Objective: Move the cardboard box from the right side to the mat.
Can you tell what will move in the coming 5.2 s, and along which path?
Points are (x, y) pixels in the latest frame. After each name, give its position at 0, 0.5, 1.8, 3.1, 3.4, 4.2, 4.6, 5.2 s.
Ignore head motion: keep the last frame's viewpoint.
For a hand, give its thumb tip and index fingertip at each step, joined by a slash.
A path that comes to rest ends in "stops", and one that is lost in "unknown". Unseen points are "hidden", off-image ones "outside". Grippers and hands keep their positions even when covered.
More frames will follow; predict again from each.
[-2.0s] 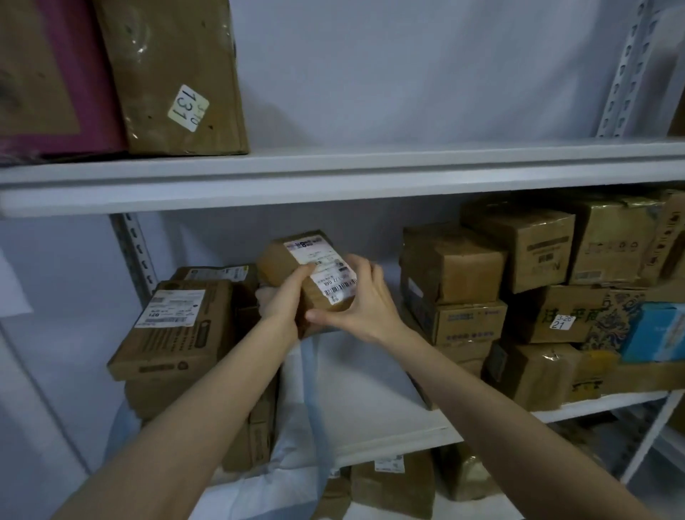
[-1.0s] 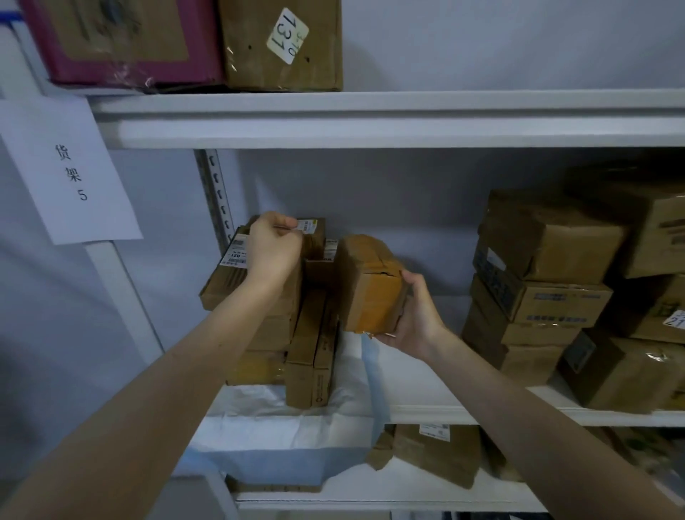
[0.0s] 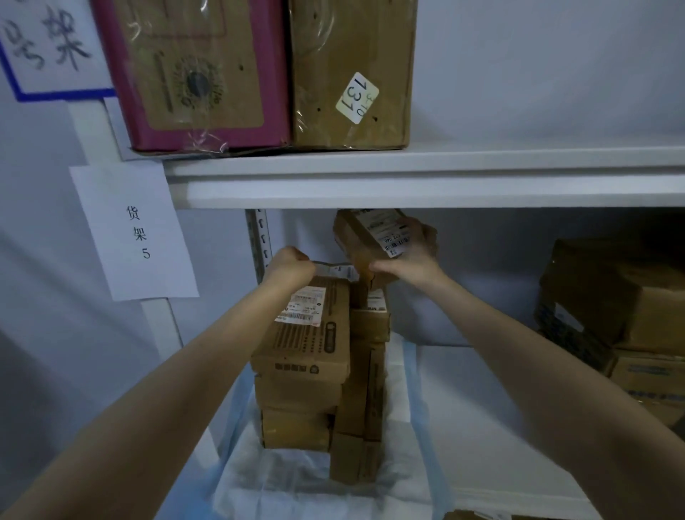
small orange-taped box with shipping label: (377, 244) (334, 252) stops
stained brown cardboard box: (621, 292) (621, 292) (621, 292) (621, 292) (621, 292) (616, 277) (580, 263) (554, 287)
left hand: (311, 269)/(314, 269) (296, 221)/(298, 234) (369, 287)/(351, 259) (381, 338)/(382, 307) (469, 345)/(467, 316) (541, 344)/(532, 320) (542, 340)/(530, 317) (581, 274)/(558, 308)
right hand: (365, 265)/(400, 221) (353, 253)/(356, 238) (353, 368)/(392, 348) (340, 391)/(372, 375) (493, 333)/(489, 317) (591, 337)/(609, 266) (590, 328)/(626, 258) (575, 350)/(618, 284)

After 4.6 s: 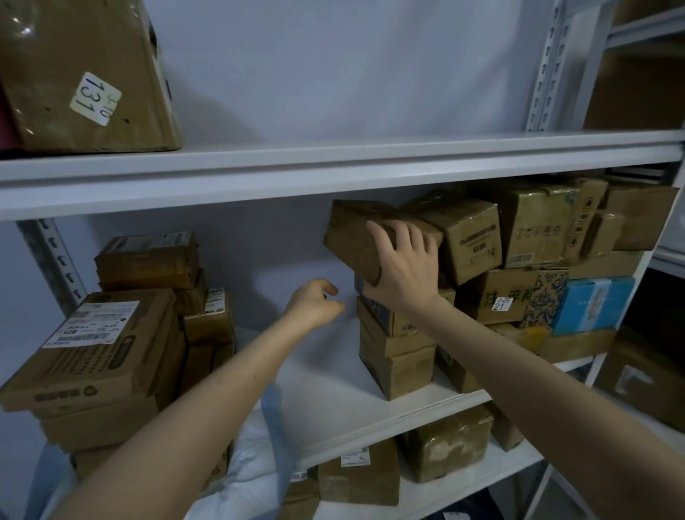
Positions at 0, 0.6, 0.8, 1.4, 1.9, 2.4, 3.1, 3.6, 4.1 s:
stained brown cardboard box: (375, 238) (360, 260) (357, 266) (367, 266) (357, 273) (316, 307) (311, 201) (339, 182) (353, 254)
NALY cardboard box: (458, 234) (458, 234) (458, 234) (438, 250) (453, 255) (425, 258) (463, 82) (381, 88) (381, 93)
left hand: (338, 303)/(333, 287) (347, 246)/(349, 276) (360, 245)/(369, 265) (354, 249)/(365, 263) (343, 251)/(355, 269) (262, 297)/(301, 310) (225, 186)/(289, 215) (276, 165)/(317, 187) (322, 232)/(314, 243)
right hand: (367, 286)/(378, 229) (352, 305)/(371, 249) (380, 273)/(389, 230) (428, 294)/(422, 238) (422, 288)/(435, 229) (393, 304)/(445, 220) (482, 65)/(591, 14) (393, 104)/(440, 60) (442, 109)/(421, 140)

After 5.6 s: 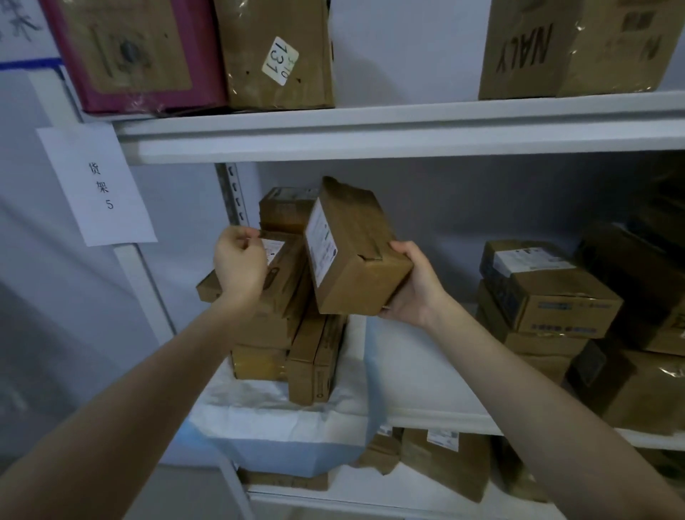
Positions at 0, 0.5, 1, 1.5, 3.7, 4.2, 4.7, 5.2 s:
stained brown cardboard box: (355, 249) (281, 227) (248, 231) (258, 236) (290, 188) (281, 182) stops
cardboard box with blue print: (549, 287) (549, 287) (549, 287) (549, 287) (549, 287) (549, 287) (549, 287) (529, 280)
left hand: (250, 238)/(258, 233) (231, 186)/(239, 193) (187, 202)/(214, 223) (223, 202)/(214, 210) (258, 167)/(253, 173) (273, 199)/(250, 189) (312, 225)/(298, 204) (433, 276)/(422, 257)
right hand: (384, 248)/(371, 261) (291, 180)/(314, 194) (251, 241)/(256, 212) (256, 236)/(311, 217) (343, 171)/(342, 176) (342, 195)/(351, 202) (361, 240)/(359, 244) (500, 277)/(591, 251)

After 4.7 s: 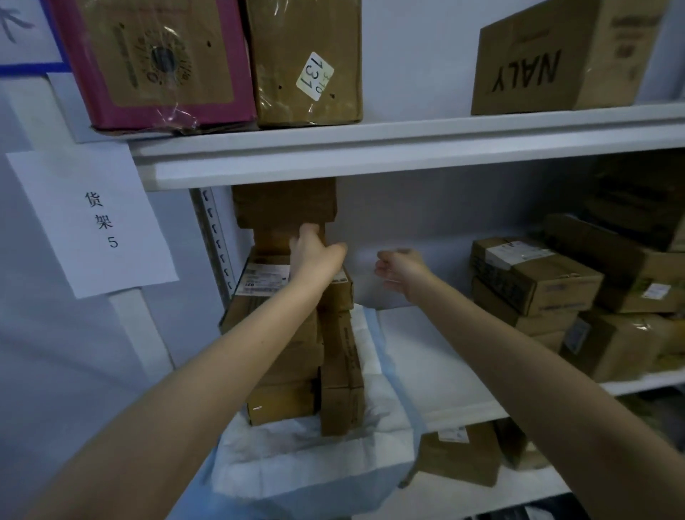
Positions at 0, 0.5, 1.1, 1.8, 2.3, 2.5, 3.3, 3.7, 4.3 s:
cardboard box with blue print: (535, 274) (520, 273) (453, 250) (363, 244) (281, 256) (272, 274) (283, 272) (284, 281) (284, 281)
flat plain cardboard box: (527, 315) (527, 315) (527, 315) (527, 315) (527, 315) (527, 315) (527, 315) (527, 315) (532, 297)
left hand: (342, 243)/(317, 223) (459, 279)/(440, 263) (450, 262)/(452, 268) (327, 232)/(333, 225) (243, 218)/(269, 234) (211, 253)/(231, 266) (265, 235)/(249, 203) (359, 240)/(355, 208) (473, 286)/(466, 264)
right hand: (379, 253)/(379, 257) (513, 271)/(581, 239) (500, 249)/(490, 260) (423, 250)/(389, 265) (314, 270)/(317, 228) (303, 283)/(299, 256) (299, 282)/(301, 259) (362, 264)/(364, 254) (502, 311)/(546, 283)

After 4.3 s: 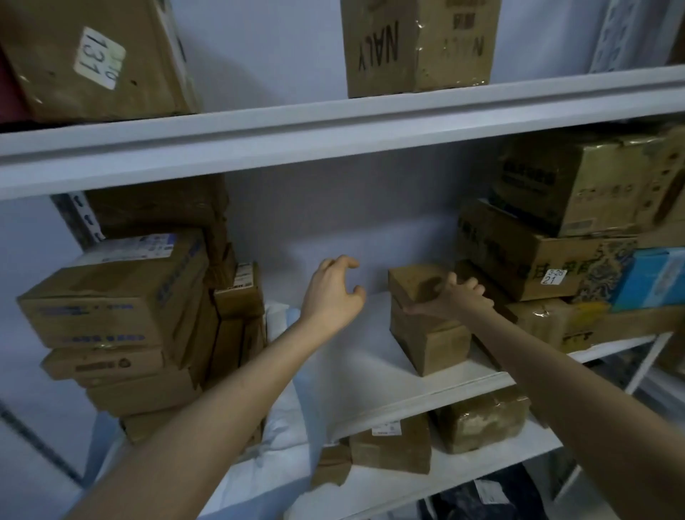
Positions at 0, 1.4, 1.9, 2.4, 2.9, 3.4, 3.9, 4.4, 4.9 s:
flat plain cardboard box: (423, 292) (279, 306) (179, 234) (84, 236) (99, 236) (111, 237) (119, 237) stops
small brown taped box with white label: (430, 342) (430, 342) (430, 342) (430, 342) (430, 342) (430, 342) (430, 342) (425, 328) (374, 291)
left hand: (357, 286)/(354, 262) (244, 345)/(236, 326) (154, 204)/(132, 194) (89, 218)/(46, 234) (113, 238)/(87, 235) (127, 237)/(105, 224) (269, 251)/(269, 246) (362, 298)/(360, 295) (324, 279)/(328, 294)
right hand: (401, 307)/(451, 272) (297, 291)/(286, 310) (199, 230)/(230, 209) (148, 206)/(202, 205) (163, 208)/(189, 206) (202, 217)/(206, 219) (297, 244)/(291, 251) (401, 334)/(439, 293) (392, 288)/(383, 291)

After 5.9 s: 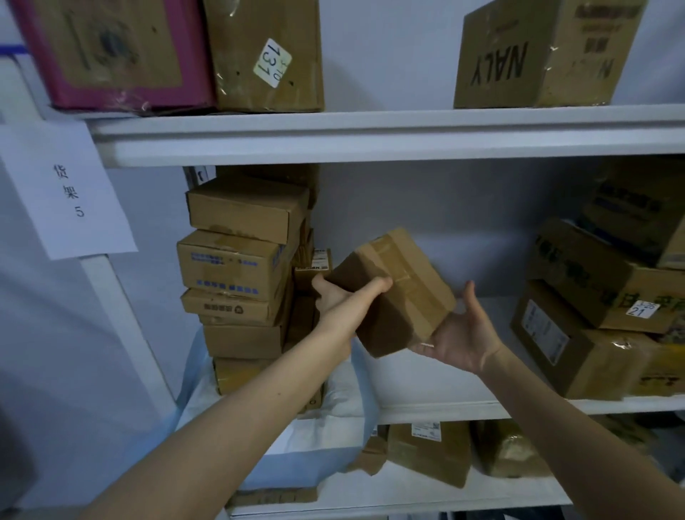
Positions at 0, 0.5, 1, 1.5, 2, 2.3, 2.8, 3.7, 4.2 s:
small brown taped box with white label: (391, 291) (377, 244) (356, 216) (345, 200) (353, 224) (336, 274) (316, 297) (365, 311) (387, 336)
left hand: (391, 274)/(335, 268) (357, 231)/(315, 214) (247, 205)/(212, 172) (256, 217)/(237, 193) (255, 211)/(225, 190) (271, 215)/(228, 186) (275, 240)/(245, 192) (270, 247)/(245, 203) (271, 254)/(246, 210)
right hand: (457, 282)/(406, 295) (427, 252)/(398, 245) (410, 185)/(377, 215) (397, 149)/(367, 191) (389, 203)/(377, 228) (358, 247)/(372, 263) (323, 307)/(347, 287) (353, 293)/(397, 286) (292, 346)/(317, 310)

